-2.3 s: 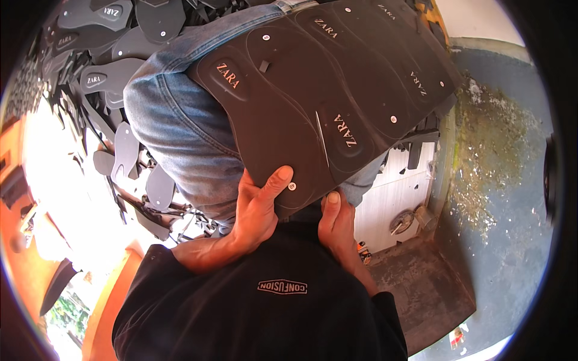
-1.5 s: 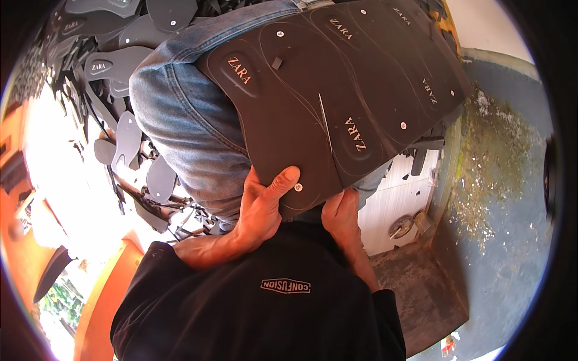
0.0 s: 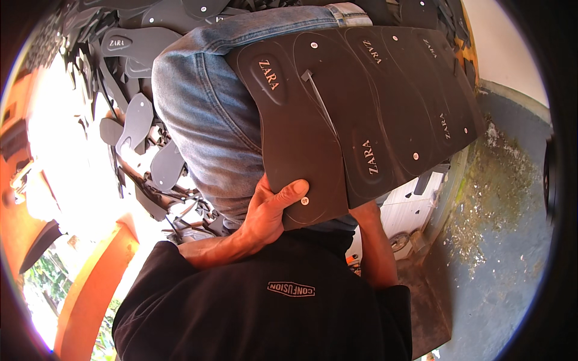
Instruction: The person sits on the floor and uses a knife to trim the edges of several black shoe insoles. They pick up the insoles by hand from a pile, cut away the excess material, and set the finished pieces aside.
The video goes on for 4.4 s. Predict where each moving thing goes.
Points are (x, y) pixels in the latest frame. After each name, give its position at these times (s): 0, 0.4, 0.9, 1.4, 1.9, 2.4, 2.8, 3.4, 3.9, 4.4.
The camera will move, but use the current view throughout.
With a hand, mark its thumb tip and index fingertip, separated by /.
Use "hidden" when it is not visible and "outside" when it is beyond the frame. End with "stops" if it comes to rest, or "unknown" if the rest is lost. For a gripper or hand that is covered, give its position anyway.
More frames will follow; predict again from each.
long kitchen knife with black handle: (322, 106) (315, 95) (306, 84) (303, 76) (301, 67) (300, 52) (307, 54) outside (357, 137) (338, 146)
black foam sheet printed with insoles: (379, 108) (379, 107) (379, 109) (380, 110) (382, 110) (395, 109) (422, 51) stops
black ZARA insole: hidden hidden hidden hidden hidden (288, 142) (272, 151) (185, 166) (206, 138) (275, 190)
left hand: (302, 184)/(308, 166) (299, 183)/(306, 165) (297, 184)/(305, 168) (296, 184)/(305, 171) (293, 184)/(303, 170) (288, 192)/(299, 176) (261, 216)/(276, 199) (149, 208)/(165, 181) (127, 103)/(137, 85) (279, 108)/(289, 112)
right hand: (334, 175)/(338, 153) (333, 164)/(338, 144) (320, 148)/(326, 132) (311, 144)/(319, 132) (303, 137)/(311, 130) (298, 137)/(307, 135) (297, 87)/(302, 98) (237, 74)/(245, 81) (351, 182)/(331, 189) (357, 179)/(351, 184)

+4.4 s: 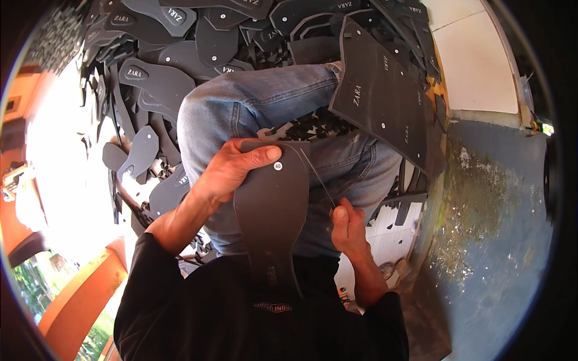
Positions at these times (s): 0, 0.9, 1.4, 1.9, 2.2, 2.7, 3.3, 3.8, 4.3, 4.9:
long kitchen knife with black handle: (321, 182) (456, 99) (422, 159) (378, 181) (375, 176) (368, 192) (377, 146) (333, 179) (306, 159) (442, 134)
black ZARA insole: (271, 215) (312, 138) (333, 129) (326, 131) (322, 139) (303, 161) (291, 177) (262, 212) (272, 220) (280, 139)
left hand: (276, 150)/(282, 154) (285, 113)/(294, 117) (372, 147)/(372, 160) (366, 147)/(364, 161) (361, 161)/(360, 168) (338, 193)/(336, 191) (326, 222)/(329, 208) (245, 134)/(253, 139) (287, 162)/(285, 161) (318, 157)/(324, 153)
right hand: (337, 208)/(334, 215) (398, 118)/(391, 126) (402, 199)/(387, 202) (375, 215)/(365, 223) (371, 211)/(362, 215) (372, 226)/(359, 235) (366, 188)/(352, 200) (330, 217)/(322, 228) (324, 188)/(321, 205) (378, 155)/(372, 164)

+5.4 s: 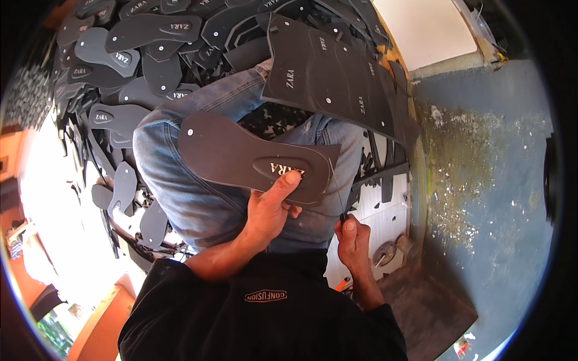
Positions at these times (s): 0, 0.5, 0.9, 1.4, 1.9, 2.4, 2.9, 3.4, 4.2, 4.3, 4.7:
long kitchen knife with black handle: (338, 190) (333, 205) (302, 178) (279, 170) (332, 163) (379, 181) (430, 218) (454, 248) (295, 218) (295, 219) (292, 224)
black foam sheet printed with insoles: (332, 77) (332, 77) (332, 77) (332, 77) (332, 77) (340, 65) (192, 31) (203, 14) (254, 135) (253, 136) (252, 140)
black ZARA insole: (255, 161) (247, 166) (235, 181) (234, 184) hidden hidden hidden hidden hidden hidden hidden
left hand: (288, 172)/(295, 170) (283, 186)/(289, 182) (278, 205)/(282, 201) (272, 218)/(275, 210) outside (306, 98)/(312, 82) (71, 184)/(72, 133) (109, 193)/(121, 162) (229, 198)/(243, 209) stops
right hand: (349, 219)/(338, 230) (343, 232)/(336, 243) (324, 206)/(324, 230) (310, 194)/(307, 219) (334, 189)/(316, 211) (349, 200)/(347, 212) (403, 224)/(399, 228) (427, 247)/(414, 245) (316, 242)/(316, 255) (317, 243)/(317, 256) (311, 248)/(314, 258)

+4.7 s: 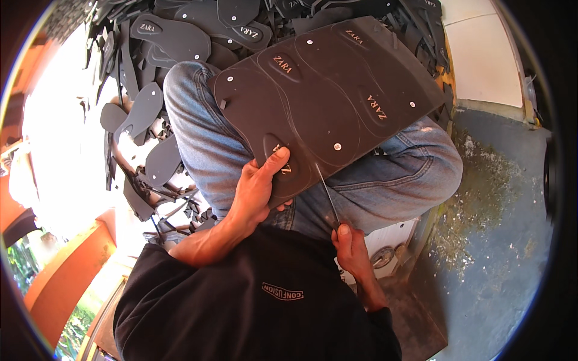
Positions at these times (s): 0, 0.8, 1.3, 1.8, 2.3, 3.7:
long kitchen knife with black handle: (328, 197) (312, 160) (299, 123) (289, 97) (276, 81) (316, 148)
black foam sheet printed with insoles: (327, 97) (327, 101) (330, 102) (332, 109) (349, 110) (377, 38)
black ZARA insole: hidden hidden hidden hidden (258, 129) (268, 152)
left hand: (284, 147)/(292, 167) (296, 157)/(298, 174) (299, 154)/(299, 178) (292, 157)/(290, 182) (276, 166)/(279, 187) (270, 101)/(275, 109)
right hand: (343, 226)/(337, 239) (324, 195)/(319, 202) (296, 181)/(299, 166) (301, 172)/(304, 153) (299, 142)/(304, 129) (337, 171)/(336, 186)

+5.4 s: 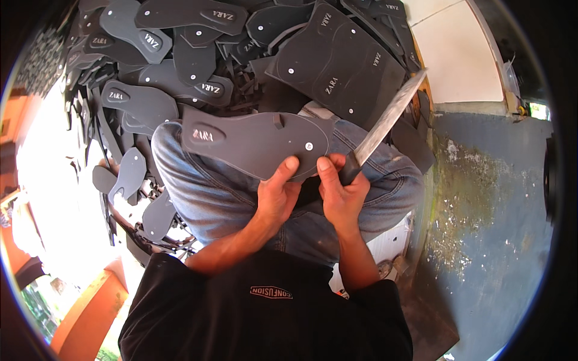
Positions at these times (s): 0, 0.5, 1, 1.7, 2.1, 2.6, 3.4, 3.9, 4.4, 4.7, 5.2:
long kitchen knife with black handle: (381, 129) (331, 192) (307, 129) (293, 186) (265, 127) (358, 124) (328, 208) (296, 163) (349, 168) (356, 165) (346, 194)
black foam sheet printed with insoles: (341, 63) (341, 63) (341, 63) (341, 63) (341, 63) (341, 63) (341, 63) (341, 63) (341, 63) (346, 63) (295, 123)
black ZARA insole: (257, 143) (259, 156) (246, 171) (251, 219) (253, 223) (244, 142) (255, 164) (248, 169) (220, 4) outside hidden
left hand: (291, 160)/(293, 144) (278, 174)/(285, 169) (270, 198)/(277, 190) (248, 158)/(256, 163) (262, 165)/(269, 169) (291, 156)/(293, 145) (287, 182)/(292, 174) (279, 196)/(283, 188) (277, 6)/(261, 25) (300, 58)/(278, 61) (255, 182)/(259, 180)
right hand: (327, 159)/(325, 164) (339, 221)/(335, 230) (313, 170)/(303, 189) (310, 208)/(307, 224) (292, 161)/(290, 183) (315, 167)/(315, 178) (339, 234)/(338, 245) (320, 193)/(320, 218) (354, 192)/(332, 214) (352, 194)/(332, 203) (349, 222)/(332, 236)

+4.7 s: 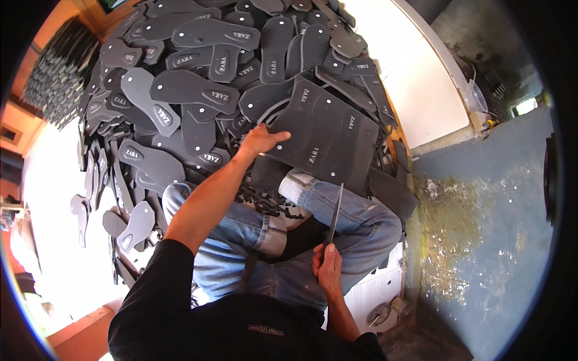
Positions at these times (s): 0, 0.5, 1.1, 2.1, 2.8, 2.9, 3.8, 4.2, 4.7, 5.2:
long kitchen knife with black handle: (335, 219) (327, 244) (312, 285) (305, 276) (294, 251) (293, 250) (285, 234) (276, 225) (265, 214) (257, 206)
black foam sheet printed with insoles: (323, 131) (278, 188) (282, 216) (286, 219) (284, 217) (284, 217) (280, 219) (278, 222) stops
left hand: (285, 131)/(268, 133) (247, 236)/(251, 235) (258, 257)/(266, 261) (262, 262)/(268, 268) (261, 265)/(267, 272) (260, 265)/(267, 272) (257, 267)/(264, 275) (254, 268)/(261, 277) (253, 270)/(260, 279) (250, 270)/(259, 277)
right hand: (333, 244)/(317, 254) (330, 267)/(317, 281) (322, 304)/(314, 317) (314, 298)/(309, 308) (302, 281)/(297, 288) (301, 279)/(296, 285) (295, 273)/(295, 261) (293, 273)/(289, 257) (295, 262)/(293, 245) (284, 256)/(286, 243)

